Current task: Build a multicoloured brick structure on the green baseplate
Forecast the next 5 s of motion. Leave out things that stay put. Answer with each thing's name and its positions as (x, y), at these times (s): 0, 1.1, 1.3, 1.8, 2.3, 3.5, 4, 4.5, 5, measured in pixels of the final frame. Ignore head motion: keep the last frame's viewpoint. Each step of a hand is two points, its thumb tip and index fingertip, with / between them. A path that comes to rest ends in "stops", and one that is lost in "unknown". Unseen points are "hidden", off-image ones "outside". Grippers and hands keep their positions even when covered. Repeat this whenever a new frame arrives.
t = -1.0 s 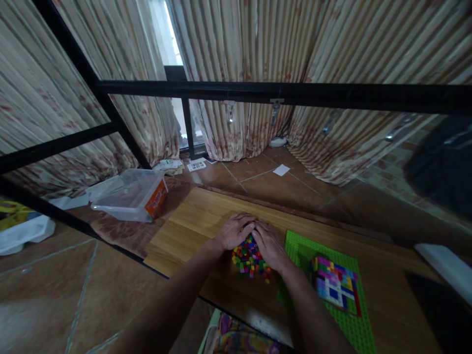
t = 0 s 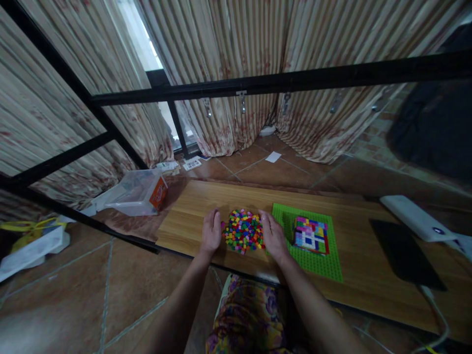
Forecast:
small pale brick: hidden hidden hidden (304, 237) (328, 230) (319, 225) hidden hidden hidden
left hand: (217, 213)/(220, 208) (225, 220)/(227, 214) (226, 219)/(226, 215) (228, 219)/(227, 215) (228, 218)/(227, 214) (231, 220)/(230, 215) (231, 220)/(230, 215) (230, 221)/(231, 215) (227, 220)/(232, 215)
right hand: (264, 216)/(256, 212) (247, 242)/(240, 239) (245, 242)/(243, 240) (305, 240)/(300, 236) (330, 231)/(323, 227) (324, 222)/(327, 221) (350, 233)/(342, 232) (262, 254)/(254, 250) (255, 241)/(248, 236)

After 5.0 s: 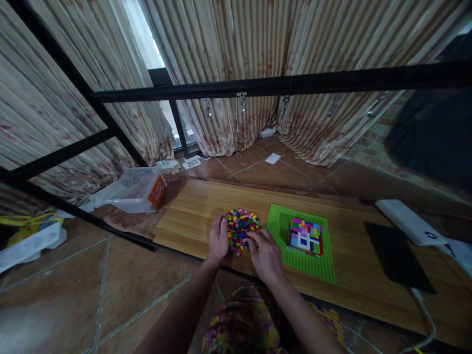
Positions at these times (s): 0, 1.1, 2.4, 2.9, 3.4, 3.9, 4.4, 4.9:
small toy brick: (246, 237) (325, 237) (319, 229) hidden hidden hidden hidden hidden
right hand: (251, 241)/(244, 236) (325, 240)/(323, 237) (320, 226)/(321, 232) (333, 231)/(328, 238) (263, 250)/(257, 242) (261, 245)/(256, 243) (264, 245)/(257, 241) (262, 240)/(258, 233)

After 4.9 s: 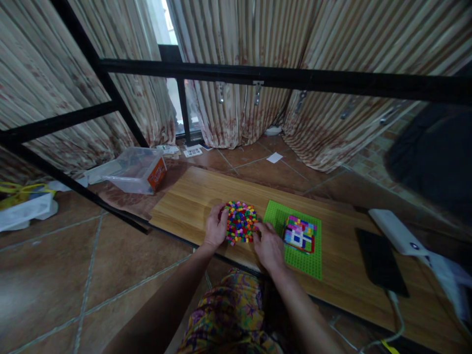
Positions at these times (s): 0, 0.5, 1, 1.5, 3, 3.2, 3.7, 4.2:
small pink brick: hidden (256, 227) (298, 239) (304, 231) hidden hidden hidden hidden
right hand: (257, 233)/(253, 226) (257, 228)/(254, 227) (299, 241)/(298, 241) (306, 229)/(306, 234) (325, 232)/(321, 234) (314, 237)/(310, 236) (255, 240)/(250, 236) (255, 231)/(252, 234)

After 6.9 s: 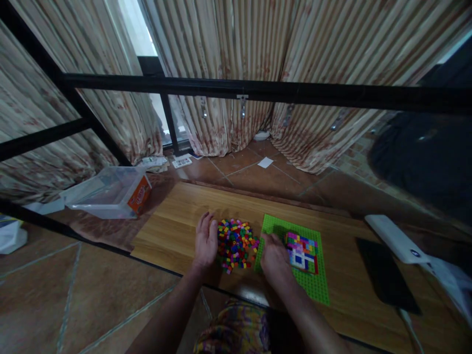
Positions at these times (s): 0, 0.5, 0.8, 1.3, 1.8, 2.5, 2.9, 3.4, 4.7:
small magenta brick: hidden (253, 244) (254, 241) (277, 253) (336, 270) (320, 252) (317, 251) hidden hidden
left hand: (214, 223)/(215, 215) (224, 224)/(229, 216) (218, 224)/(221, 217) (211, 229)/(213, 222) (213, 227)/(215, 222) stops
right hand: (269, 250)/(257, 238) (257, 244)/(252, 247) (258, 241)/(253, 244) (281, 254)/(275, 250) (339, 271)/(335, 268) (319, 252)/(318, 250) (317, 251)/(317, 252) (317, 259)/(315, 257) (299, 253)/(292, 247)

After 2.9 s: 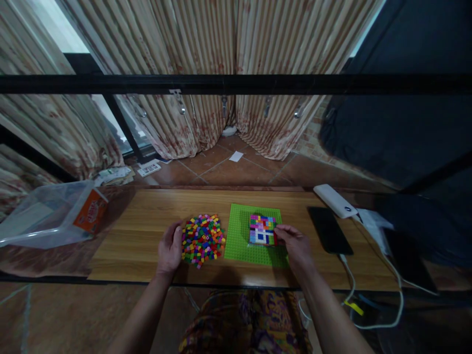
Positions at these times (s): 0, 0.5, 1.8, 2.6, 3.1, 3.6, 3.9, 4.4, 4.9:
right hand: (274, 228)/(276, 228) (271, 235)/(271, 234) (258, 233)/(254, 230) (254, 232)/(252, 230) (254, 235)/(250, 230) (254, 236)/(250, 231) (261, 240)/(257, 232) (219, 266)/(214, 262) (216, 259)/(213, 258)

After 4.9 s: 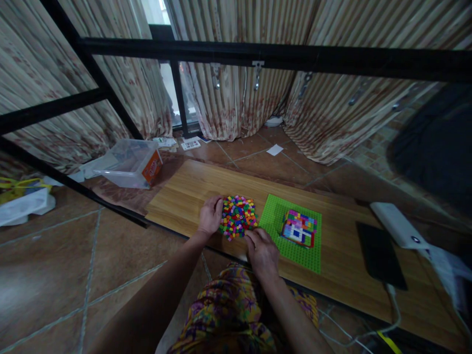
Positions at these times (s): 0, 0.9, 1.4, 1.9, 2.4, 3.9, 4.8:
small light pink brick: (246, 233) (296, 225) (292, 223) (294, 224) (291, 224) (295, 229) (297, 224)
right hand: (247, 236)/(243, 235) (300, 227)/(296, 225) (294, 223)/(296, 223) (297, 230)/(293, 223) (294, 230)/(290, 224) (298, 233)/(296, 232) (298, 226)/(297, 224)

